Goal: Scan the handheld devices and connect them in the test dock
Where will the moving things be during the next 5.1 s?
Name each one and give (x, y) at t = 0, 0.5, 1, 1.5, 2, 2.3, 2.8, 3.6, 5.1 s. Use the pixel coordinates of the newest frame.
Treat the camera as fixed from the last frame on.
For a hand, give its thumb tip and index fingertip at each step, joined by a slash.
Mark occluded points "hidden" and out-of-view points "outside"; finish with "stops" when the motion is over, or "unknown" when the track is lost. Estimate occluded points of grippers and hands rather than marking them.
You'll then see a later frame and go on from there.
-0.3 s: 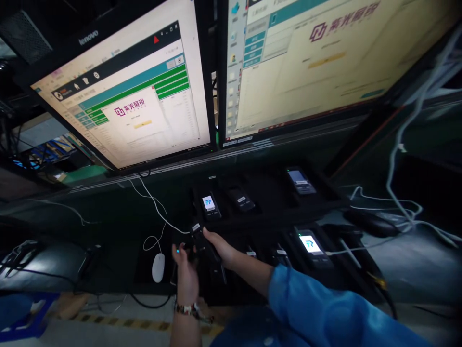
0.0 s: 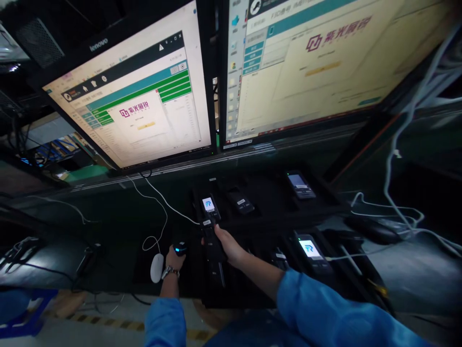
black handheld device: (210, 236) (213, 245) (214, 249) (216, 245) (204, 263) (207, 282) (207, 289) (198, 262) (221, 198)
black barcode scanner with blue light: (179, 251) (194, 276) (196, 283) (175, 256) (178, 251) stops
thin white USB cable: (167, 202) (167, 202) (167, 202) (167, 202) (167, 202) (201, 221) (201, 233) (180, 218) (173, 196)
left hand: (185, 255)/(177, 246) (198, 278)/(198, 281) (206, 285)/(206, 295) (180, 262)/(179, 259) (206, 272)/(209, 261) (205, 281)/(209, 278) (238, 315)/(220, 292) (228, 270)/(209, 255) (233, 279)/(227, 275)
right hand: (214, 222)/(205, 240) (216, 238)/(206, 243) (219, 246)/(208, 247) (223, 240)/(215, 256) (205, 258)/(209, 257) (244, 244)/(243, 254) (241, 303)/(241, 295) (224, 258)/(220, 256) (324, 255)/(314, 247)

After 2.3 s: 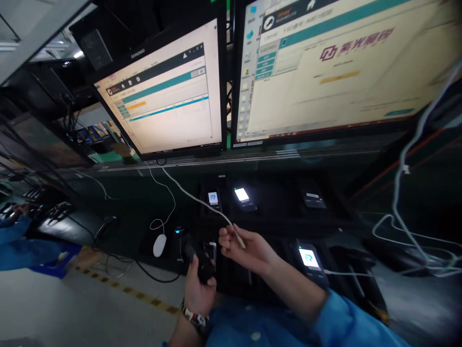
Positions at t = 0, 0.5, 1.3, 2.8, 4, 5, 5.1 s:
black handheld device: (199, 258) (196, 261) (194, 241) (227, 193) stops
black barcode scanner: (357, 262) (357, 262) (357, 262) (357, 262) (357, 262) (373, 270) (375, 271)
thin white USB cable: (196, 199) (195, 208) (184, 200) (182, 185) stops
left hand: (196, 253)/(200, 253) (215, 276)/(206, 262) (215, 245)/(202, 234) (222, 261)/(218, 258) unknown
right hand: (231, 226)/(229, 235) (215, 262)/(218, 260) (213, 236)/(211, 235) (316, 259)/(309, 251) unknown

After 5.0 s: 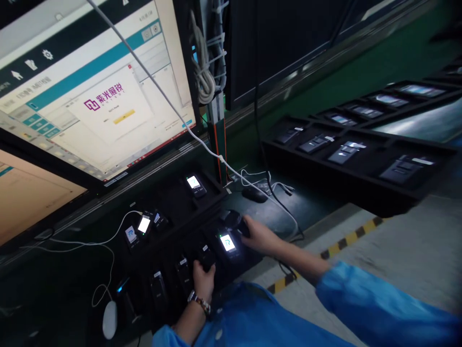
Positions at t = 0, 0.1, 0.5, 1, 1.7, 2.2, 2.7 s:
black handheld device: (206, 256) (204, 259) (201, 265) (189, 292) (188, 295) (186, 292) (183, 288)
black barcode scanner: (232, 243) (231, 246) (228, 257) (240, 220) (240, 230) stops
long white USB cable: (220, 158) (220, 158) (220, 158) (220, 158) (181, 227) (198, 204) (184, 198)
left hand: (216, 262)/(208, 258) (213, 265)/(204, 258) (209, 272)/(200, 263) (178, 276)/(195, 274) (178, 278)/(195, 283) (173, 278)/(194, 283) (178, 291)/(178, 274)

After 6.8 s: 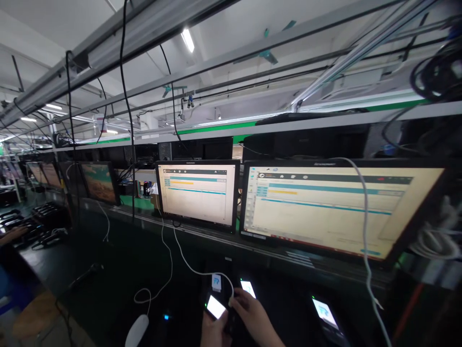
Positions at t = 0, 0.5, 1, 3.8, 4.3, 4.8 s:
black handheld device: (217, 310) (222, 318) (262, 316) hidden hidden hidden
black barcode scanner with blue light: (166, 321) (166, 321) (166, 321) (166, 321) (171, 314) outside
thin white USB cable: (196, 272) (208, 256) (198, 245) stops
left hand: (225, 307)/(219, 293) (232, 316)/(212, 297) (239, 305)/(234, 297) (176, 332)/(175, 331) (180, 317)/(178, 324) outside
right hand: (231, 298)/(227, 297) (238, 268)/(238, 282) (273, 323)/(269, 325) (297, 317)/(286, 311) outside outside

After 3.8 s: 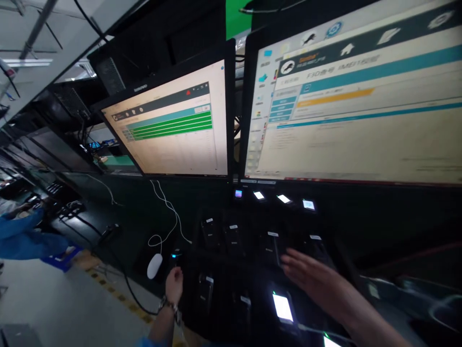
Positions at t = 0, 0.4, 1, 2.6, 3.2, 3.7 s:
black handheld device: (205, 293) (205, 293) (205, 293) (190, 314) (202, 307) (192, 309)
black barcode scanner with blue light: (175, 258) (177, 256) (199, 286) (177, 267) stops
thin white USB cable: (175, 212) (175, 212) (175, 212) hidden (193, 244) (195, 258)
left hand: (181, 271)/(180, 269) (184, 258)/(183, 263) (210, 296)/(202, 302) (210, 299)/(207, 284) (202, 304)/(209, 297) (186, 303)/(201, 288)
right hand: (296, 257)/(284, 248) outside outside/(265, 337) unknown

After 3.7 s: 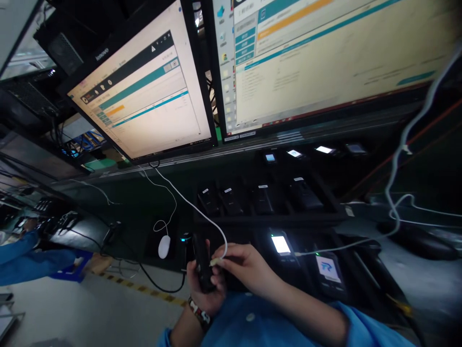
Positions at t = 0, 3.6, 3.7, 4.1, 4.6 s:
black handheld device: (203, 263) (210, 246) stops
black handheld device: hidden (254, 251) (253, 251) (253, 253) (245, 256)
black barcode scanner: hidden (357, 268) (346, 269) (331, 266) (357, 264)
left hand: (196, 259)/(207, 245) (262, 263)/(254, 257) (261, 262)/(252, 255) (262, 265)/(250, 252) (241, 246)/(251, 249)
right hand: (215, 261)/(213, 262) (350, 287)/(333, 274) (336, 291)/(319, 278) (323, 287)/(309, 271) unknown

